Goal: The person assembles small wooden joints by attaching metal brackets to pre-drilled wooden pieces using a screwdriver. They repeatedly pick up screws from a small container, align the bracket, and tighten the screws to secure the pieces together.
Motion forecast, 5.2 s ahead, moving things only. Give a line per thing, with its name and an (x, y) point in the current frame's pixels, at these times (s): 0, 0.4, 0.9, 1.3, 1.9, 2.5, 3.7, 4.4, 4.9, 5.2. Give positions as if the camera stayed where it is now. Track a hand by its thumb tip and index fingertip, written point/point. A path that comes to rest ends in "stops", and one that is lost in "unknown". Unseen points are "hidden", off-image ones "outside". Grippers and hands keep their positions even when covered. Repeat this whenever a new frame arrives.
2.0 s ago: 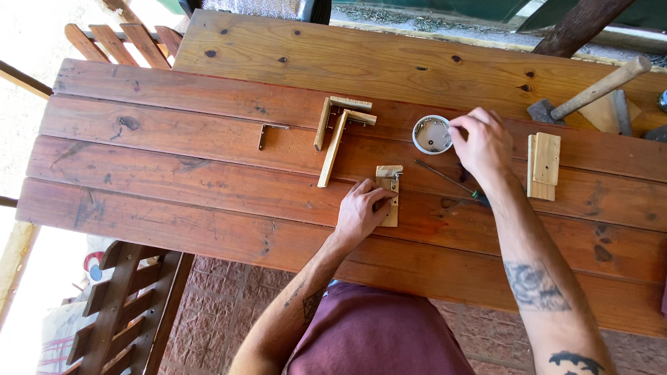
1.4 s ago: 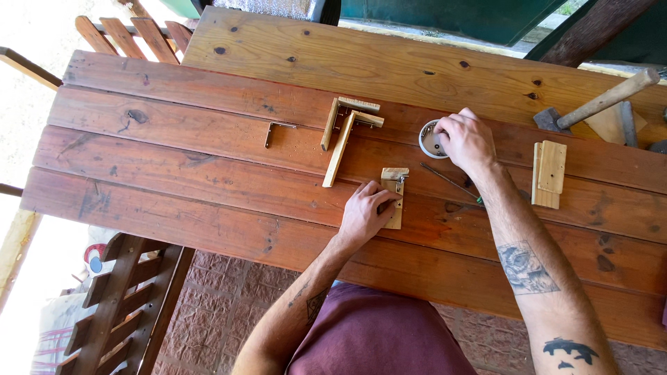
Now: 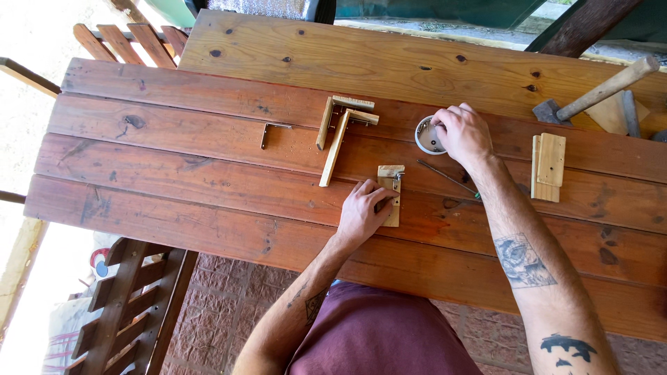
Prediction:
green and black screwdriver: (470, 191) (470, 191) (470, 191) (470, 191) (474, 194) (471, 189) (433, 191) (422, 194) (416, 197) (413, 192)
right hand: (439, 128)/(437, 124) (432, 140)/(432, 133) (402, 204)/(402, 204) (401, 205)/(401, 205) (471, 204)/(487, 183) (487, 190)/(513, 164) (444, 194)/(465, 173) (421, 197)/(436, 183) (422, 203)/(432, 188) (429, 198)/(426, 179)

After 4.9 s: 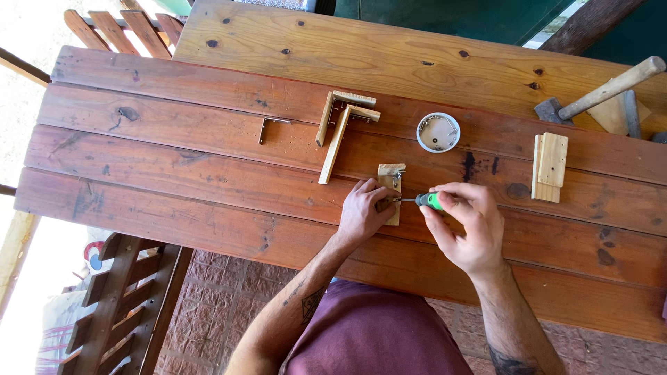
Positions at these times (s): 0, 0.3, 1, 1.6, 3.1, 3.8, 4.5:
green and black screwdriver: (423, 200) (420, 195) (413, 200) (415, 196) (502, 193) (495, 209) (496, 209)
wooden corner joint with metal bracket: (390, 192) (390, 192) (390, 192) (391, 192) (392, 189) (392, 187) (389, 175)
left hand: (396, 205)/(397, 196) (395, 205)/(397, 195) (396, 205)/(396, 196) (396, 204)/(396, 196) (397, 204)/(395, 198) (390, 206)/(391, 202) (379, 200)/(391, 191)
right hand: (428, 205)/(440, 190) (436, 200)/(434, 181) (422, 211)/(412, 196) (416, 202)/(417, 183) (521, 199)/(549, 187) (497, 218)/(507, 204) (408, 185)/(412, 171)

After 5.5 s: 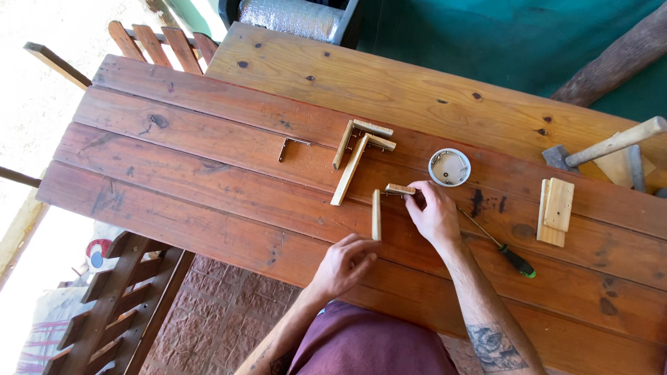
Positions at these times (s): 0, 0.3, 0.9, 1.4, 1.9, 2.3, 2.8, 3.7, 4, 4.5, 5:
wooden corner joint with metal bracket: (382, 198) (373, 174) (372, 159) (369, 155) stops
short pre-drilled wooden piece: (559, 204) (559, 204) (559, 204) (559, 204) (559, 204) (559, 204) (534, 205) (411, 230) (411, 229) (401, 242) (399, 244)
metal L-bracket: (288, 142) (288, 142) (288, 142) (288, 142) (288, 142) (288, 142) (288, 142) (288, 142) (288, 143) (391, 221) (404, 217)
left hand: (374, 259)/(380, 249) (361, 239)/(364, 215) (367, 233)/(365, 200) (368, 235)/(361, 197) (382, 248)/(389, 223) (388, 246)/(395, 221) (390, 244)/(397, 223) (283, 164)/(279, 144) (284, 147)/(289, 140) (395, 227)/(396, 219) (408, 218)/(405, 214)
right hand: (406, 197)/(410, 188) (399, 177)/(403, 168) (397, 165)/(402, 155) (396, 163)/(401, 145) (462, 213)/(465, 205) (548, 218)/(593, 209) (523, 219)/(546, 215) (402, 248)/(420, 236) (401, 248)/(416, 237) (391, 268)/(406, 251) (407, 253)/(409, 245)

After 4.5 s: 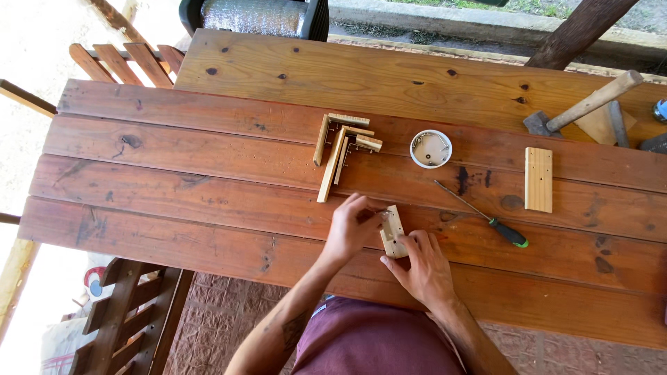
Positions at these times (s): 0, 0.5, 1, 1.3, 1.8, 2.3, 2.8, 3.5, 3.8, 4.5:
metal L-bracket: (379, 213) (393, 206) (393, 205) (394, 205) (393, 205) (397, 206) (398, 206) stops
left hand: (384, 218)/(384, 210) (397, 207)/(393, 203) (396, 208)/(391, 205) (397, 208)/(392, 206) (395, 208)/(392, 205) (396, 210)/(396, 205) (397, 209)/(397, 204) (398, 260)/(383, 212) (396, 257)/(384, 218) (388, 243)/(385, 222)
right hand: (386, 258)/(399, 239) (400, 241)/(401, 233) (400, 236)/(403, 232) (402, 232)/(405, 226) (404, 232)/(404, 226) (403, 234)/(402, 229) (404, 233)/(403, 228) (422, 215)/(424, 214) (448, 168)/(448, 163) (433, 158)/(431, 155)

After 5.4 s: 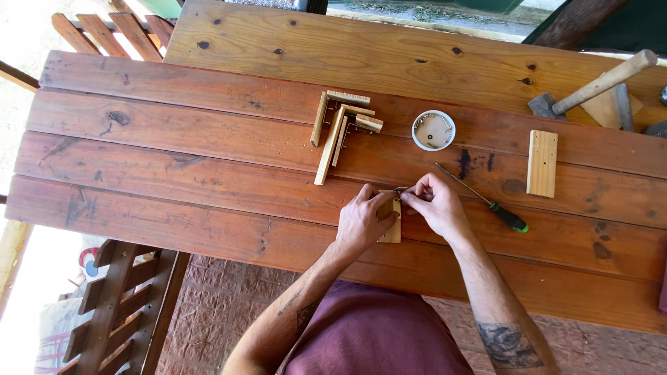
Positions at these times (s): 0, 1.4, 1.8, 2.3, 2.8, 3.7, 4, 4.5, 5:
green and black screwdriver: (490, 204) (486, 203) (457, 206) (434, 198) (429, 199) (418, 195) (423, 195) (424, 196) (417, 202)
left hand: (394, 217)/(395, 196) (392, 202)/(392, 201) stops
right hand: (405, 196)/(418, 195) (506, 233)/(507, 216) (470, 206)/(477, 172) (450, 205)/(450, 174) (436, 206)/(443, 174) (420, 194)/(420, 178) (421, 197)/(439, 187) (417, 197)/(439, 193) (410, 205)/(424, 206)

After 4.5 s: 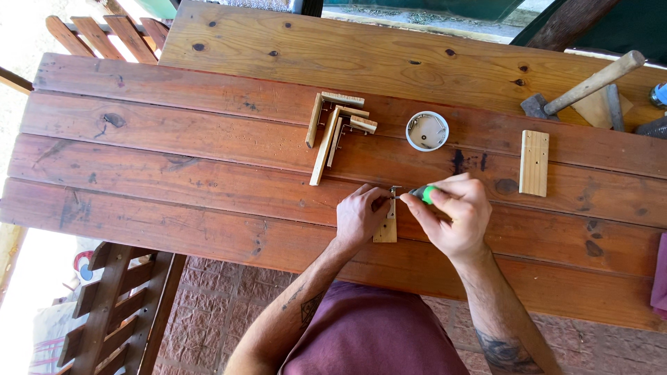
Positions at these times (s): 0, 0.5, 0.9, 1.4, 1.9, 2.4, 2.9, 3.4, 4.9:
green and black screwdriver: (419, 194) (412, 200) (409, 200) (406, 200) (409, 191) (416, 191) (414, 191) (411, 197) (415, 198)
right hand: (412, 195)/(433, 191) (405, 203)/(418, 204) (406, 205)/(416, 198) (409, 207)/(413, 200) (407, 197)/(414, 185) (428, 198)/(422, 188) (417, 200)/(415, 186) (408, 201)/(414, 193) (409, 200)/(423, 190)

